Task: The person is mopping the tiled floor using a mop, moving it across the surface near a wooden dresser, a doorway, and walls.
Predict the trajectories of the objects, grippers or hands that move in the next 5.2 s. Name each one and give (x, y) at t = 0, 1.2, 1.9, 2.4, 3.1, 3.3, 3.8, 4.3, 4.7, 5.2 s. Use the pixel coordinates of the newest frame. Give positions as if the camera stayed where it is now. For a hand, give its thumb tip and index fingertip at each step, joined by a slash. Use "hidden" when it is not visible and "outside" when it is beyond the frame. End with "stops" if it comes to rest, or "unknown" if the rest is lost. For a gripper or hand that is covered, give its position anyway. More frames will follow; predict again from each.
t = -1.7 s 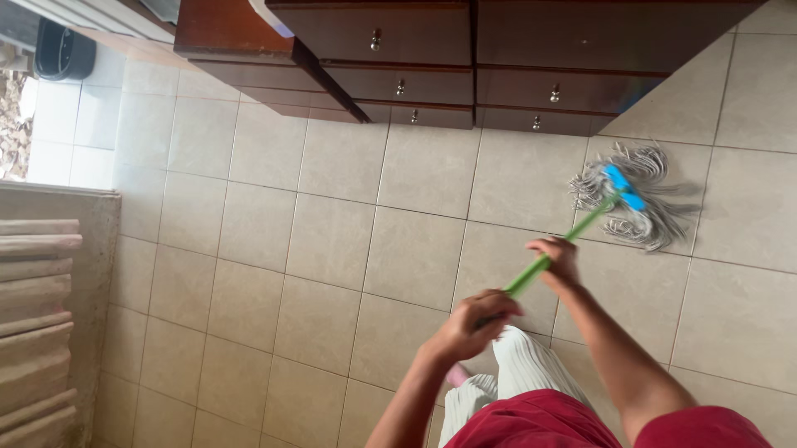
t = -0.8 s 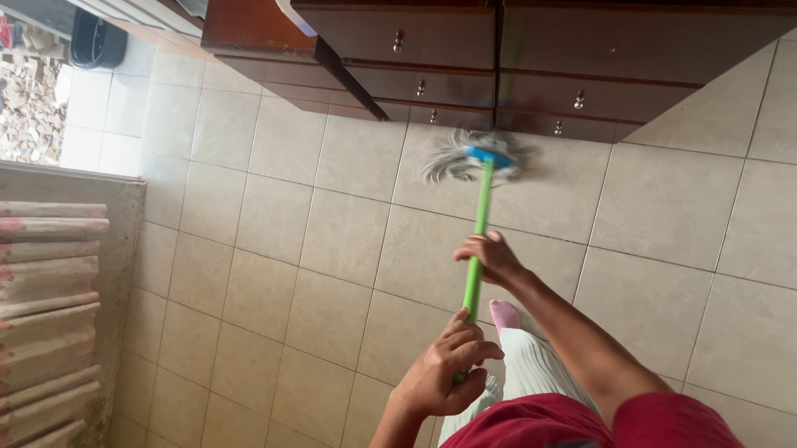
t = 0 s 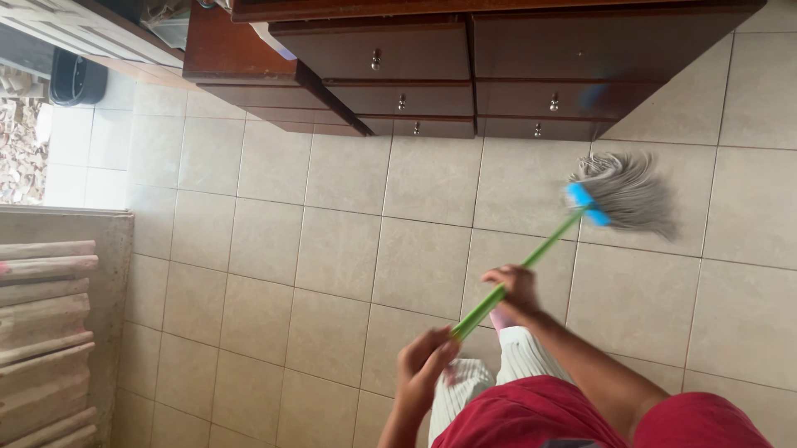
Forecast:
string mop with green handle and blue head: (557, 235) (503, 310) (480, 393) (512, 436) outside outside (448, 350) (431, 413) (371, 444) (318, 314)
left hand: (446, 346)/(453, 333) (381, 352)/(377, 353) (339, 436)/(329, 426) outside outside outside outside outside (265, 443)/(271, 436) (183, 353)/(184, 350)
right hand: (489, 284)/(487, 280) (445, 301)/(445, 295) (413, 361)/(412, 354) (441, 384)/(444, 379) (463, 423)/(464, 419) (448, 417)/(449, 409) (393, 342)/(392, 333) (403, 373)/(402, 363) (361, 384)/(364, 377) (304, 298)/(303, 293)

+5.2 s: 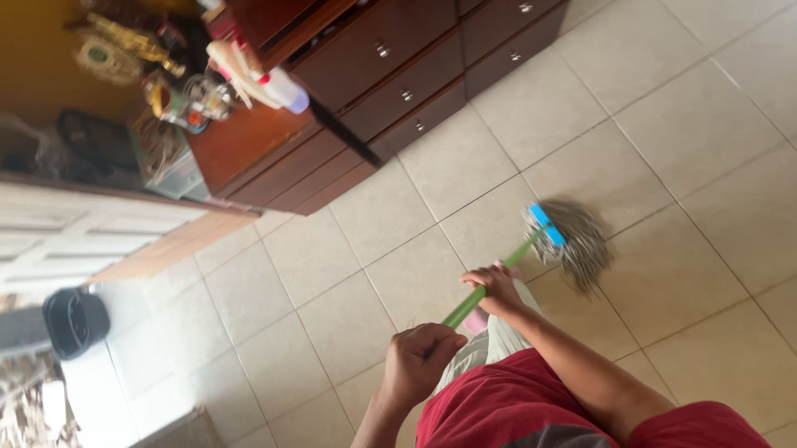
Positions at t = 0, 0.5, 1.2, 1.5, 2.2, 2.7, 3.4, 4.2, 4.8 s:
string mop with green handle and blue head: (522, 249) (400, 242) (433, 164) (504, 113) (342, 203) (389, 145) (411, 145) (390, 147) (411, 170)
left hand: (460, 340)/(455, 341) (373, 359)/(369, 365) (429, 262)/(423, 266) (473, 212)/(467, 219) (365, 281)/(360, 284) (410, 219)/(404, 225) (386, 240)/(386, 246) (412, 219)/(409, 221) (369, 281)/(366, 283)
right hand: (470, 285)/(465, 282) (392, 317)/(388, 319) (436, 242)/(430, 240) (485, 190)/(481, 188) (371, 279)/(371, 283) (416, 217)/(408, 220) (420, 223)/(413, 224) (407, 216)/(401, 216) (405, 236)/(399, 235)

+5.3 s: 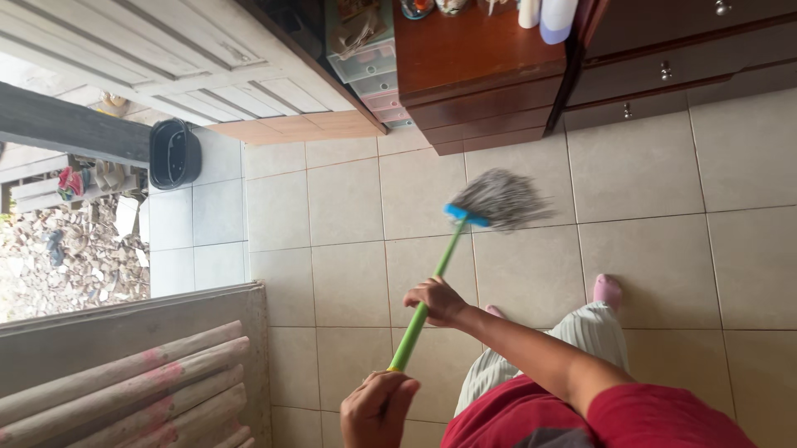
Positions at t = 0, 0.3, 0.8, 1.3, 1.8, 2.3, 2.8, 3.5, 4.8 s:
string mop with green handle and blue head: (451, 249) (448, 252) (600, 194) (457, 175) (484, 152) (573, 163) (415, 246) (542, 322) outside
left hand: (411, 381)/(405, 381) (409, 388)/(402, 390) (516, 298)/(509, 298) (390, 282)/(386, 280) (434, 257)/(425, 254) (466, 226)/(463, 228) (255, 284)/(258, 277) (407, 339)/(408, 337) outside
right hand: (413, 306)/(410, 306) (424, 306)/(418, 302) (536, 242)/(533, 239) (421, 249)/(416, 245) (456, 233)/(443, 222) (508, 205)/(505, 204) (345, 261)/(343, 256) (470, 300)/(469, 299) (511, 411)/(515, 408)

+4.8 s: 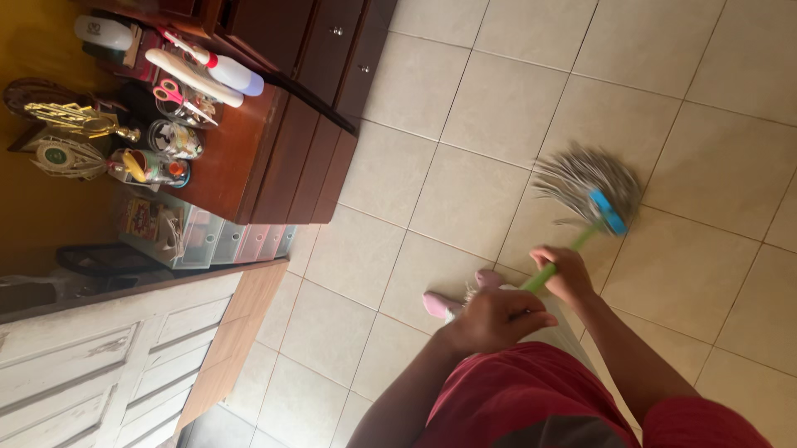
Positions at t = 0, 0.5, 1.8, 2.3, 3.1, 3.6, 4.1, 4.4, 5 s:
string mop with green handle and blue head: (580, 240) (546, 252) (541, 279) (399, 272) (435, 310) (446, 395) (311, 408) outside (211, 434)
left hand: (548, 325)/(540, 319) (458, 341)/(455, 340) (435, 324)/(450, 339) (362, 420)/(369, 431) (406, 430)/(404, 436) outside outside outside outside
right hand: (538, 260)/(535, 255) (478, 288)/(479, 288) (503, 299)/(498, 299) (399, 329)/(397, 332) (435, 327)/(430, 326) (433, 391)/(430, 390) (349, 444)/outside outside (298, 435)/(293, 441)

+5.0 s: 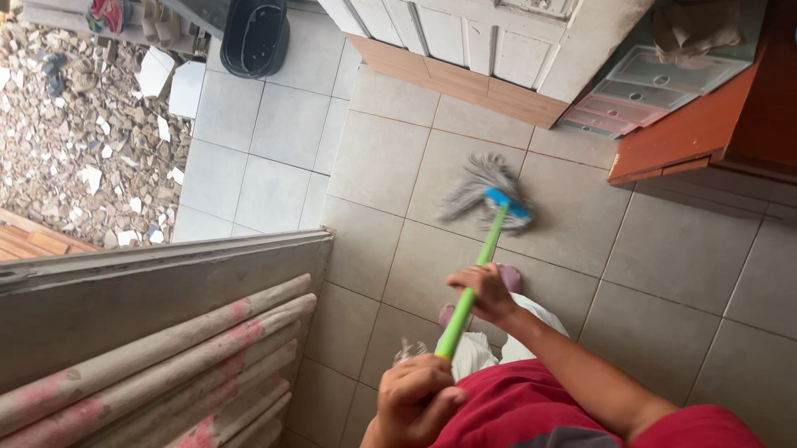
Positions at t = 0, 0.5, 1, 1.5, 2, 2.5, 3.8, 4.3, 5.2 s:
string mop with green handle and blue head: (493, 234) (597, 248) (419, 175) (345, 248) (327, 260) (375, 241) (462, 165) (587, 215) (333, 151)
left hand: (465, 390)/(446, 392) (503, 312)/(498, 325) (414, 311)/(410, 333) (334, 376)/(336, 391) (332, 368)/(332, 385) (435, 350)/(428, 367) (540, 314)/(494, 320) (538, 303)/(517, 303) (355, 231)/(352, 250)
right hand: (459, 290)/(452, 285) (530, 277)/(524, 275) (416, 241)/(410, 242) (372, 312)/(368, 310) (369, 315)/(367, 320) (409, 284)/(405, 285) (458, 223)/(454, 223) (529, 254)/(525, 251) (357, 222)/(349, 220)

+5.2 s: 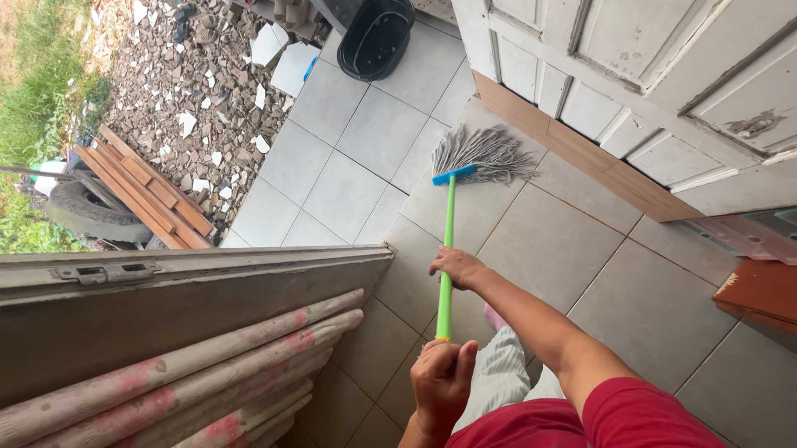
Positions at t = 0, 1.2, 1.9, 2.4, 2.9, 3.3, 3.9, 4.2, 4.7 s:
string mop with green handle and blue head: (450, 218) (691, 397) (556, 285) (743, 423) (582, 341) (495, 373) outside outside outside
left hand: (474, 343)/(465, 361) outside outside outside outside outside outside outside outside
right hand: (441, 279)/(434, 274) (573, 382)/(573, 377) (495, 320)/(492, 319) (631, 393)/(629, 386) (531, 374)/(524, 371) (497, 429)/(493, 427) outside outside outside

